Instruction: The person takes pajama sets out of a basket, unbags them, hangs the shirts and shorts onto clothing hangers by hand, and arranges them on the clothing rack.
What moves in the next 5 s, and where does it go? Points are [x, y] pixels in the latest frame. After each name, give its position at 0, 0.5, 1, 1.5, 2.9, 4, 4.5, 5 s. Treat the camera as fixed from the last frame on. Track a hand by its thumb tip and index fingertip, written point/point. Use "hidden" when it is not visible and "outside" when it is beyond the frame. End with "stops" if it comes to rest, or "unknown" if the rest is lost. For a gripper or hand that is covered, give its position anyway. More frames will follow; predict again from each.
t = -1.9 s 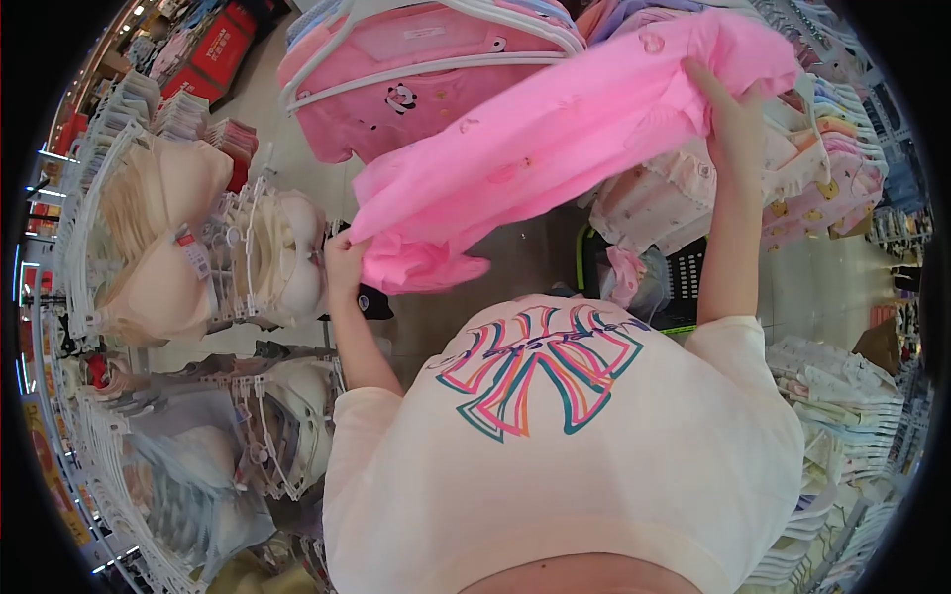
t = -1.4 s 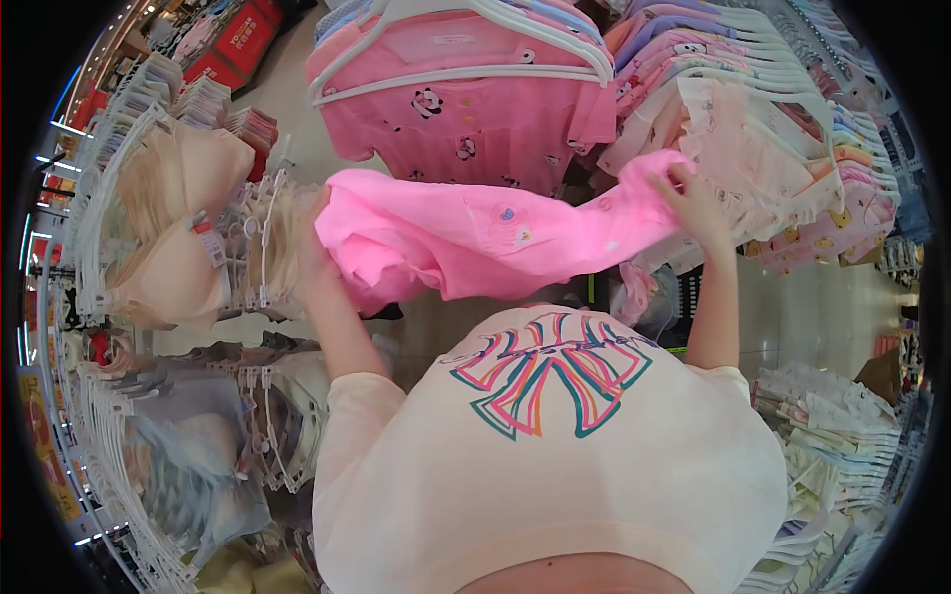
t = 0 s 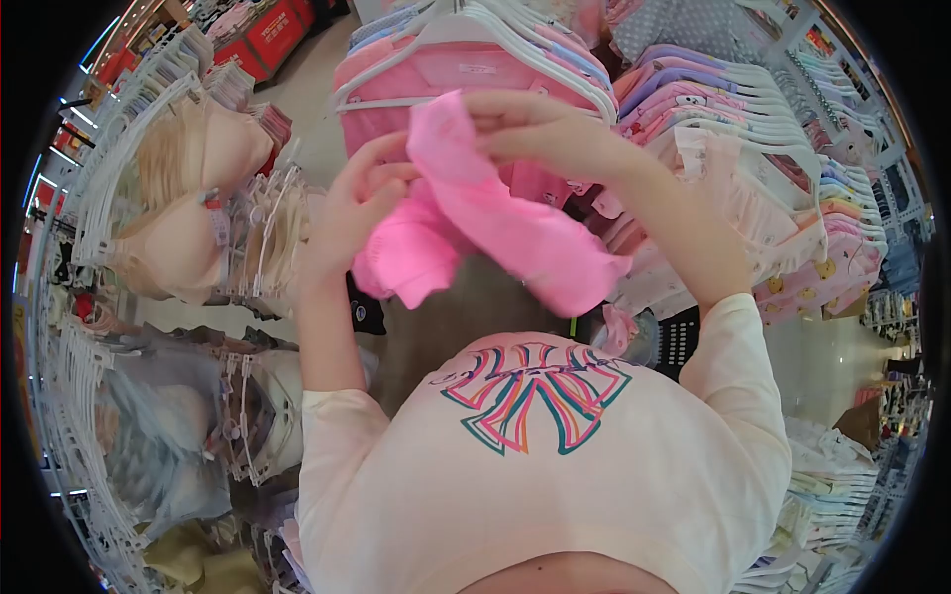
bright pink pajama shirt: [513, 223] [420, 252] [493, 238] [514, 207] [437, 160] [469, 197] [466, 215] [448, 191]
bright pink pajama shorts: [406, 255] [350, 246] [390, 254] [433, 235] [382, 190] [408, 222] [407, 217] [402, 201]
white clothes hanger: [464, 40] [464, 40] [464, 40] [465, 37] [595, 116] [525, 155] [508, 149] [515, 153]
left hand: [410, 177]/[413, 143] [344, 148]/[359, 152] [414, 214]/[390, 205] [425, 191]/[441, 180] [385, 112]/[392, 106] [456, 176]/[450, 158] [436, 163]/[428, 146] [441, 153]/[438, 135]
right hand: [474, 145]/[434, 118] [477, 272]/[474, 258] [552, 249]/[554, 209] [549, 98]/[552, 82] [664, 152]/[662, 129] [603, 161]/[591, 135] [486, 248]/[484, 225] [457, 238]/[446, 207]

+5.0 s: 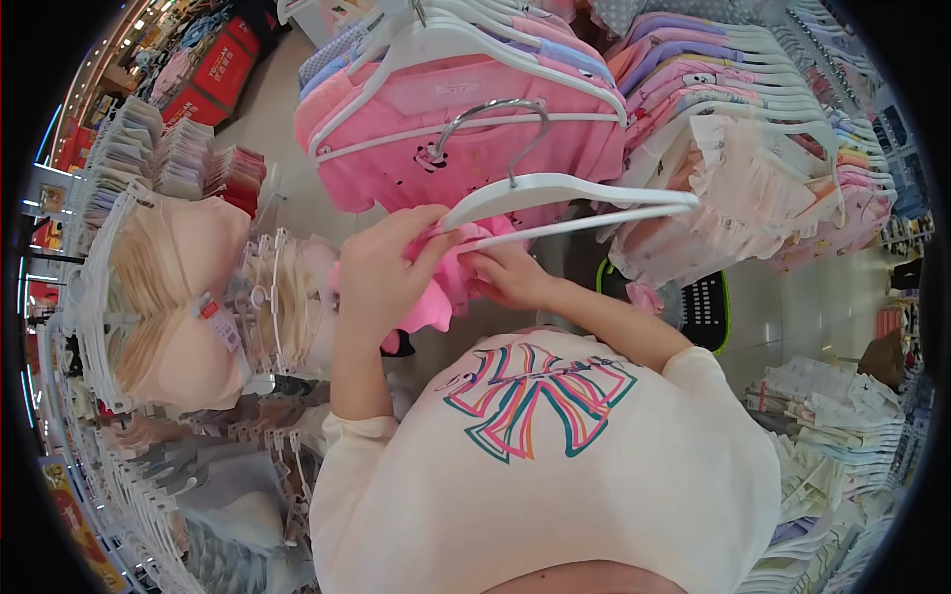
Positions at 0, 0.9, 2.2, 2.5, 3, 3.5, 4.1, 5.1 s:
bright pink pajama shirt: [464, 255] [547, 240] [526, 246] [524, 247] [510, 190] [505, 184] [500, 192] [483, 183]
bright pink pajama shorts: [423, 304] [407, 305] [391, 315] [381, 311] [350, 270] [372, 257] [358, 252] [466, 263]
white clothes hanger: [528, 193] [458, 181] [525, 159] [506, 172] [484, 65] [441, 69] stops
left hand: [452, 235]/[441, 210] [406, 235]/[395, 219] [399, 243]/[389, 226] [383, 249]/[382, 235] [328, 196]/[318, 172] [319, 189]/[325, 183] [331, 172]/[327, 165] [435, 198]/[416, 171]
right hand: [479, 286]/[461, 260] [642, 217]/[655, 207] [614, 189]/[609, 149] [624, 201]/[623, 173] [614, 122]/[622, 97] [562, 106]/[570, 85] [588, 101]/[588, 82] [492, 243]/[465, 229]

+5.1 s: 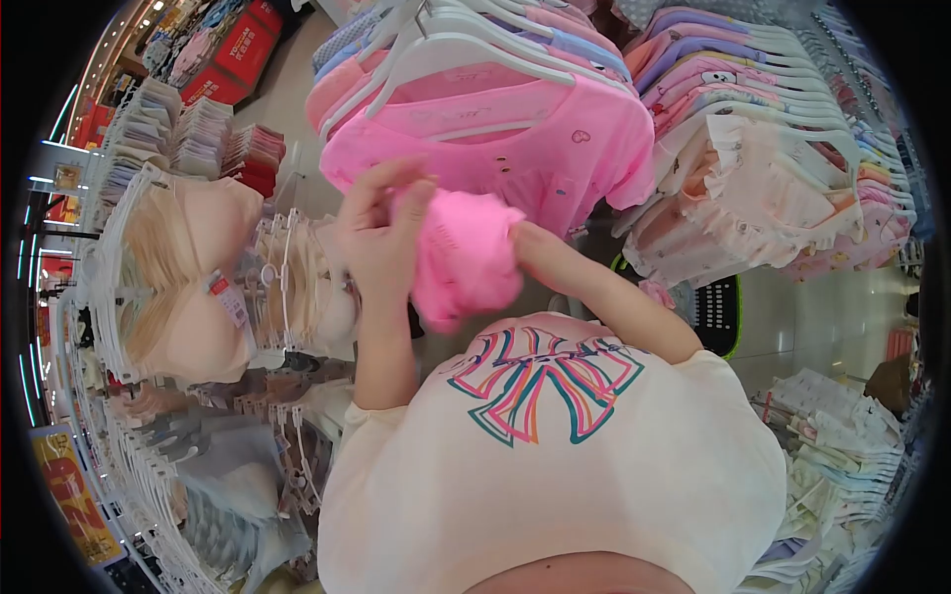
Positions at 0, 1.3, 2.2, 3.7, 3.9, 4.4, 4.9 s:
bright pink pajama shorts: [464, 252] [538, 213] [503, 250] [529, 244] [524, 251] [517, 226] [481, 203]
left hand: [433, 187]/[414, 161] [516, 265]/[494, 205] [391, 221]/[409, 204] [507, 260]/[501, 234] [491, 257]/[497, 218] [426, 192]/[424, 178] [371, 136]/[382, 120]
right hand: [493, 233]/[469, 218] [501, 280]/[494, 243] [550, 260]/[541, 261] [555, 231]/[591, 225] [565, 218]/[579, 200] [614, 161]/[611, 146] [674, 69]/[656, 59]

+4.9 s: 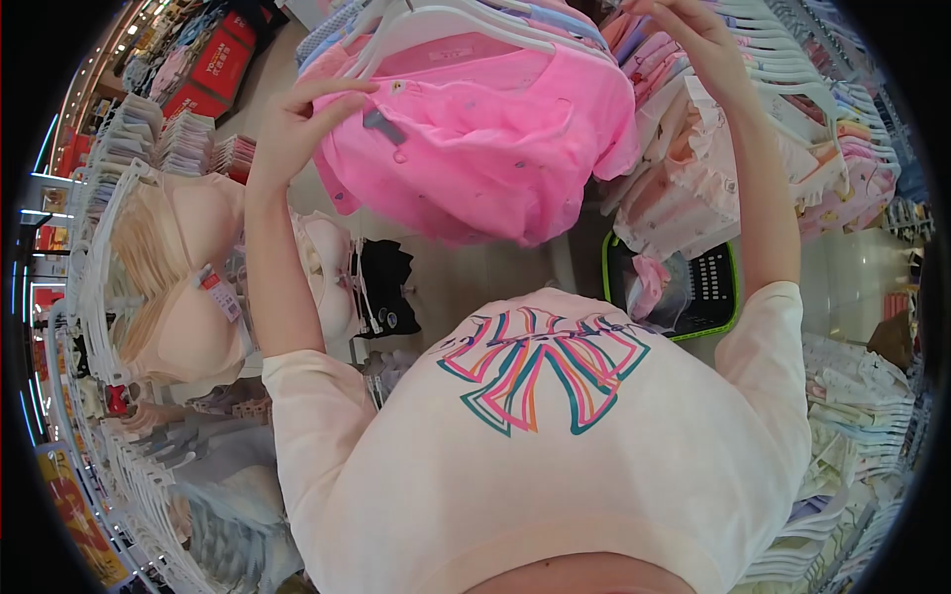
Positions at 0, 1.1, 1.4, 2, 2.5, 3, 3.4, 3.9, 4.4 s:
bright pink pajama shorts: [475, 160] [489, 155] [511, 135] [505, 128] [495, 131] [502, 140] [493, 147] [508, 175] [527, 209]
left hand: [364, 100]/[373, 86] [359, 87]/[352, 76] [363, 72]/[356, 63] [348, 41]/[366, 24] [363, 38]/[369, 3] [313, 73]/[335, 68] [350, 92]/[350, 106] [384, 169]/[383, 150] [418, 205]/[431, 183]
right hand: [648, 19]/[630, 12] [627, 63]/[623, 40] [639, 31]/[651, 39] [633, 35]/[647, 30] [636, 3]/outside [630, 53]/[639, 44] [629, 56]/[635, 33] [631, 99]/[612, 83] [673, 137]/[662, 133]

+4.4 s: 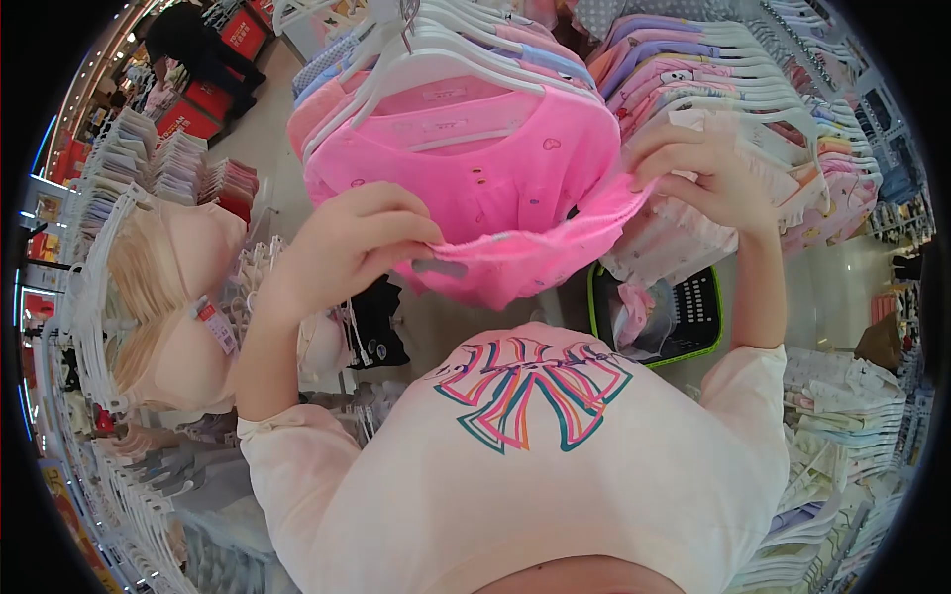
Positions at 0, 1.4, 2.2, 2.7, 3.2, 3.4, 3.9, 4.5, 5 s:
bright pink pajama shirt: [475, 175] [475, 175] [475, 175] [475, 175] [475, 175] [475, 175] [475, 175] [475, 175] [451, 194]
bright pink pajama shorts: [520, 260] [528, 247] [520, 239] [504, 253] [505, 266] [495, 249] [520, 275] [523, 257] [576, 174]
left hand: [418, 256]/[431, 236] [432, 178]/[439, 228] [510, 222]/[519, 229] [475, 219]/[474, 218] [487, 253]/[475, 249] [499, 261]/[482, 244] [509, 273]/[512, 238] [525, 282]/[522, 225] [338, 153]/[332, 141]
right hand: [656, 184]/[646, 182] [599, 89]/[564, 69] [541, 213]/[524, 185] [536, 264]/[533, 232] [506, 235]/[502, 218] [512, 226]/[509, 195] [526, 332]/[489, 265] [515, 283]/[504, 252] [615, 131]/[610, 106]

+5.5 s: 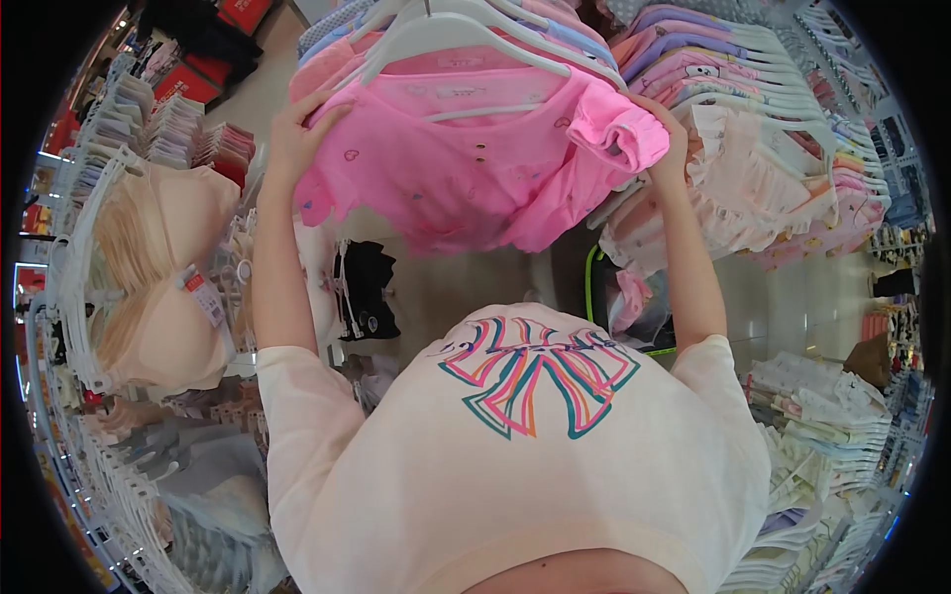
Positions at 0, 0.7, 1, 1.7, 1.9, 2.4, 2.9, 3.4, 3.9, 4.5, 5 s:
bright pink pajama shirt: [453, 163] [371, 121] [371, 121] [371, 121] [371, 121] [371, 121] [371, 121] [338, 142] [339, 161] [442, 175] [443, 183]
bright pink pajama shorts: [587, 163] [597, 114] [533, 140] [494, 190] [488, 221] [489, 159] [471, 132] [466, 146] [474, 152] [489, 164] [496, 178]
left hand: [344, 109]/[340, 97] [465, 167]/[466, 128] [497, 152]/[495, 111] [422, 224]/[420, 191] [437, 247]/[426, 195] [462, 177]/[466, 166] [464, 140]/[444, 117] [438, 136]/[427, 120] [437, 126]/[422, 120] [447, 120]/[420, 119] [450, 120]/[433, 116]
right hand: [631, 120]/[626, 96] outside outside [590, 196]/[544, 166] [592, 171]/[527, 172] [515, 144]/[507, 126] [486, 110]/[493, 94] [482, 96]/[482, 76] [476, 107]/[474, 107] [484, 112]/[486, 97] [475, 120]/[487, 126]

